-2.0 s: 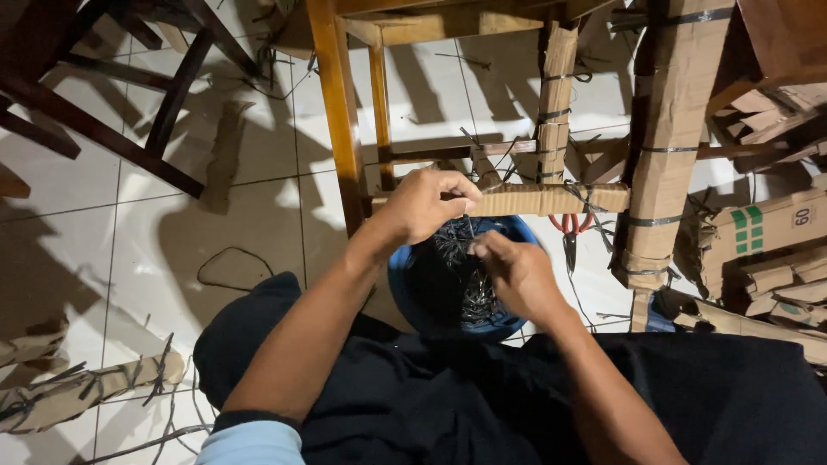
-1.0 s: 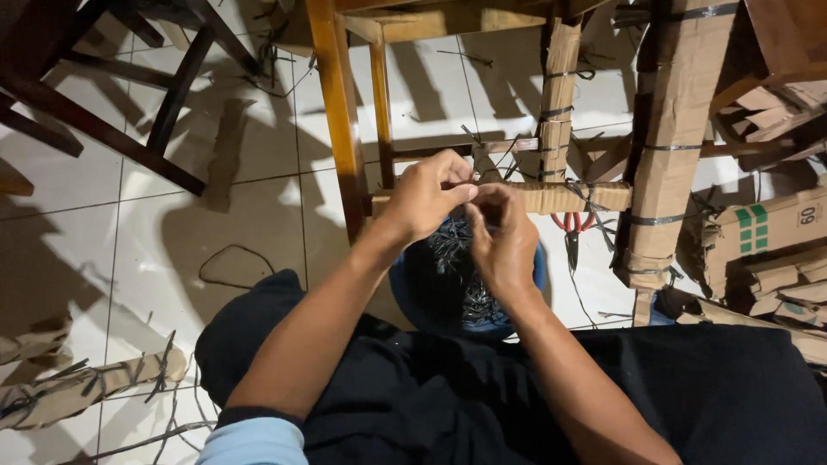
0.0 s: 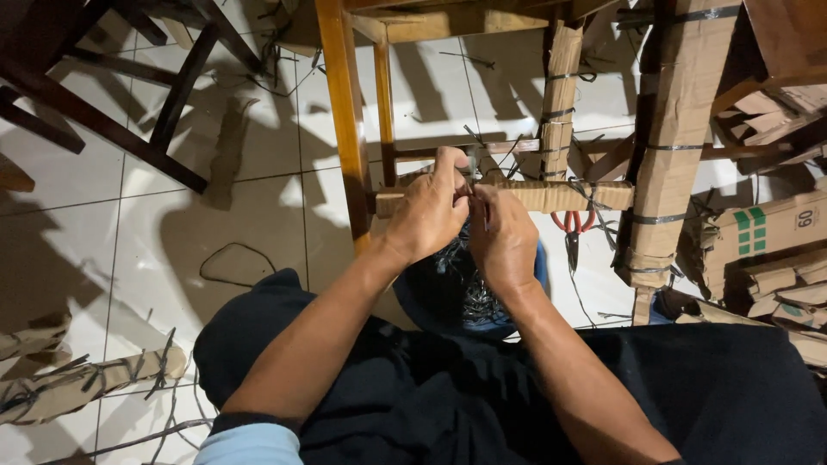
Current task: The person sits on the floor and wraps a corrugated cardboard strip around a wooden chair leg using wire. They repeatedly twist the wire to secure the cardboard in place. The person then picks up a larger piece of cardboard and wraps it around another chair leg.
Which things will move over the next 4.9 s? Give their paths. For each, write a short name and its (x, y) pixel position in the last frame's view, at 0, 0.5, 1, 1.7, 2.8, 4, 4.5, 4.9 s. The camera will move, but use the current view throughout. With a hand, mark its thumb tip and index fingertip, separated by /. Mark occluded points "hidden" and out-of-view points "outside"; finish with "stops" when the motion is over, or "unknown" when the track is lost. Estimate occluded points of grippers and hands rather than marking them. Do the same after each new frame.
black tie strip: (470, 183) (470, 188) (466, 197) (467, 194) (470, 196) (474, 192) (477, 188) (485, 191)
left hand: (463, 200)/(466, 165) (460, 196)/(470, 170) (462, 214)/(462, 203) (462, 207)/(466, 195) (463, 209)/(462, 203) (465, 211)/(466, 188) (467, 206)/(460, 163) (479, 201)/(487, 193)
right hand: (476, 199)/(472, 192) (481, 208)/(472, 204) (488, 209)/(476, 206) (487, 207)/(473, 205) (488, 211)/(479, 199) (483, 210)/(482, 201) (483, 200)/(490, 189) (499, 187)/(497, 177)

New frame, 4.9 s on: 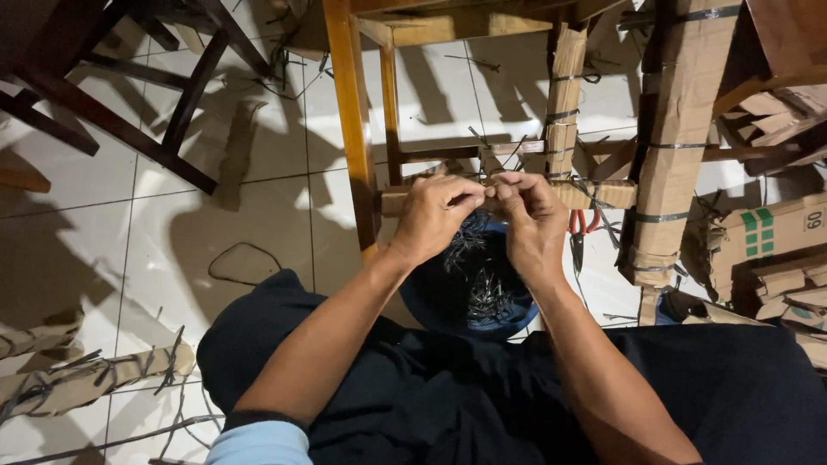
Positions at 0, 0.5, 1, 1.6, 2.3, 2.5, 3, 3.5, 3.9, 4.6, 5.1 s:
black tie strip: (488, 190) (475, 205) (475, 210) (481, 183) (479, 180) (470, 179) (472, 190) (471, 196) (471, 196) (467, 203) (474, 208)
left hand: (483, 200)/(491, 192) (470, 177)/(472, 183) (475, 186)/(479, 185) (479, 191)/(476, 198) (478, 189)/(478, 182) (469, 194)/(465, 167) (461, 199)/(474, 165) (468, 211)/(466, 200) (468, 204)/(464, 208) (453, 191)/(444, 196) (432, 210)/(425, 203)
right hand: (502, 185)/(500, 176) (499, 213)/(489, 229) (497, 221)/(485, 233) (494, 179)/(487, 171) (476, 206)/(482, 192) (472, 199)/(473, 191) (479, 209)/(476, 205) (477, 204)/(476, 209) (476, 203)/(478, 202) (489, 232)/(489, 224) (506, 247)/(500, 247)

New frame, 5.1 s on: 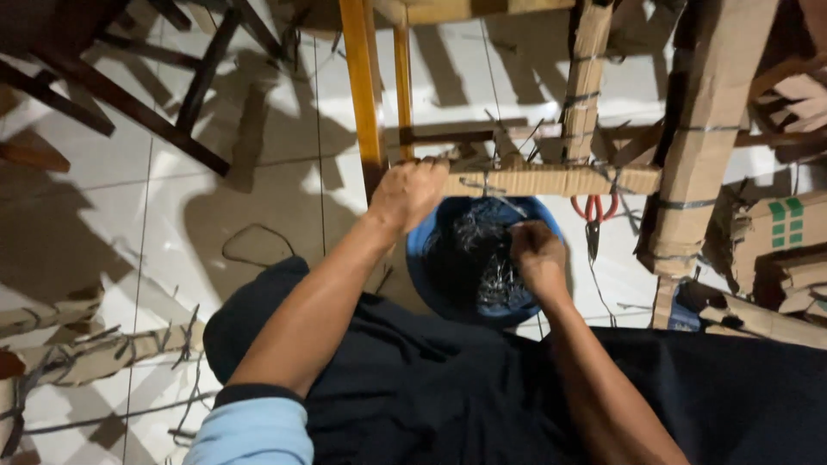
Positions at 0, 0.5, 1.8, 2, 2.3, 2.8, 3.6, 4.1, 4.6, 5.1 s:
black tie strip: hidden hidden hidden (492, 233) (480, 227) (446, 232) (445, 187) (435, 195) (439, 169) (443, 161)
left hand: (443, 192)/(437, 185) (441, 196)/(433, 191) (447, 199)/(442, 190) (451, 200)/(447, 185) (464, 201)/(461, 173) (461, 176)/(446, 190) (443, 144)/(446, 140) (437, 189)/(448, 190) (442, 174)/(435, 192) (441, 173)/(436, 190)
right hand: (519, 232)/(513, 231) (461, 329)/(470, 319) (514, 227)/(514, 229) (496, 221)/(498, 228) (479, 226)/(479, 228) (453, 217)/(451, 209) (446, 211)/(440, 231) (430, 219)/(434, 224) (516, 153)/(511, 136) (441, 193)/(446, 165)

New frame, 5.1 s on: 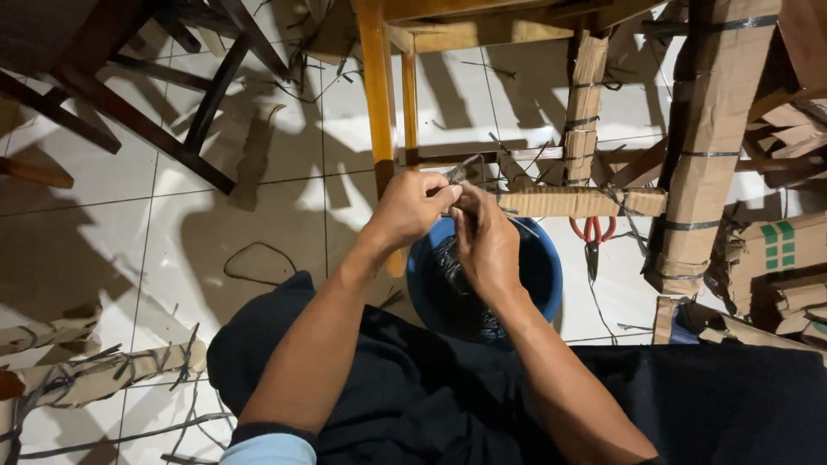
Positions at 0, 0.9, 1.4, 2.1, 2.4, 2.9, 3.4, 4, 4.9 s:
black tie strip: (459, 181) (452, 186) (448, 199) (447, 208) (442, 207) (445, 205) (448, 206) (463, 220) (470, 189)
left hand: (457, 193)/(452, 209) (449, 184)/(449, 168) (441, 184)/(444, 168) (438, 201)/(430, 209) (437, 174)/(426, 198) (425, 138)/(424, 159) (429, 133)/(433, 158) (453, 190)/(474, 169) (458, 208)/(460, 204)
right hand: (457, 212)/(463, 185) (453, 209)/(451, 209) (449, 214)/(456, 237) (463, 211)/(461, 213) (467, 250)/(466, 233) (470, 272)/(469, 250) (469, 276)/(469, 250) (486, 244)/(481, 250) (485, 167)/(486, 183)

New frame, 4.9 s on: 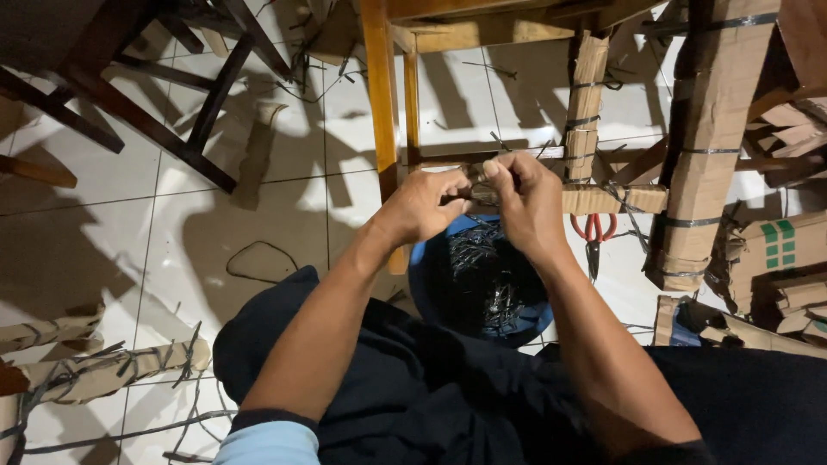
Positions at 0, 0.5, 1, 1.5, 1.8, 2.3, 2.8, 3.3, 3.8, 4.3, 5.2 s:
black tie strip: (473, 185) (463, 164) (452, 172) (448, 187) (448, 189) (452, 193) (454, 192) (451, 190) (454, 193) (451, 204) (455, 210)
left hand: (461, 204)/(463, 200) (460, 186)/(460, 196) (452, 185)/(453, 175) (440, 197)/(434, 155) (439, 196)/(447, 156) (441, 199)/(443, 193) (450, 204)/(447, 197) (446, 198)/(442, 198) (443, 194)/(439, 206) (431, 193)/(430, 197) (433, 191)/(429, 193)
right hand: (489, 163)/(489, 179) (465, 203)/(465, 172) (457, 201)/(460, 189) (457, 204)/(455, 202) (460, 204)/(457, 203) (469, 205)/(460, 202) (470, 209)/(461, 197) (462, 200)/(459, 197) (461, 201)/(459, 201) (470, 226)/(473, 224) (480, 243)/(482, 238)

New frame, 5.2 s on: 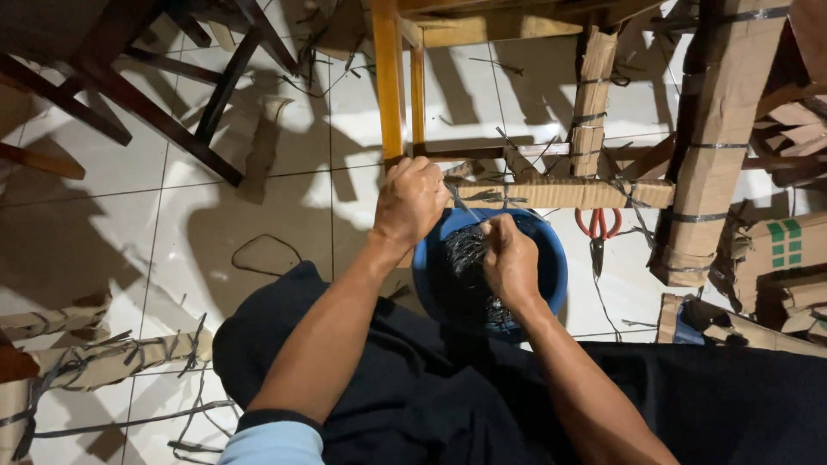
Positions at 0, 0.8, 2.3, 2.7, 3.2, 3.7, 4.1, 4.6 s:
black tie strip: (504, 199) (504, 199) (504, 199) (504, 199) (504, 199) (504, 199) (499, 199) (544, 188)
black tie strip: (460, 204) (458, 204) (458, 204) (458, 204) (458, 204) (458, 204) (459, 207) (501, 195)
left hand: (438, 185)/(434, 187) (409, 160)/(380, 136) (402, 176)/(388, 168) (404, 173)/(388, 166) (519, 250)/(518, 207) (409, 163)/(418, 168) (368, 182)/(368, 177) (416, 160)/(437, 152)
right hand: (485, 238)/(487, 233) (442, 322)/(447, 318) (463, 226)/(461, 227) (469, 243)/(467, 244) (509, 261)/(507, 266) (682, 209)/(688, 184) (664, 211)/(720, 194) (708, 187)/(758, 170)

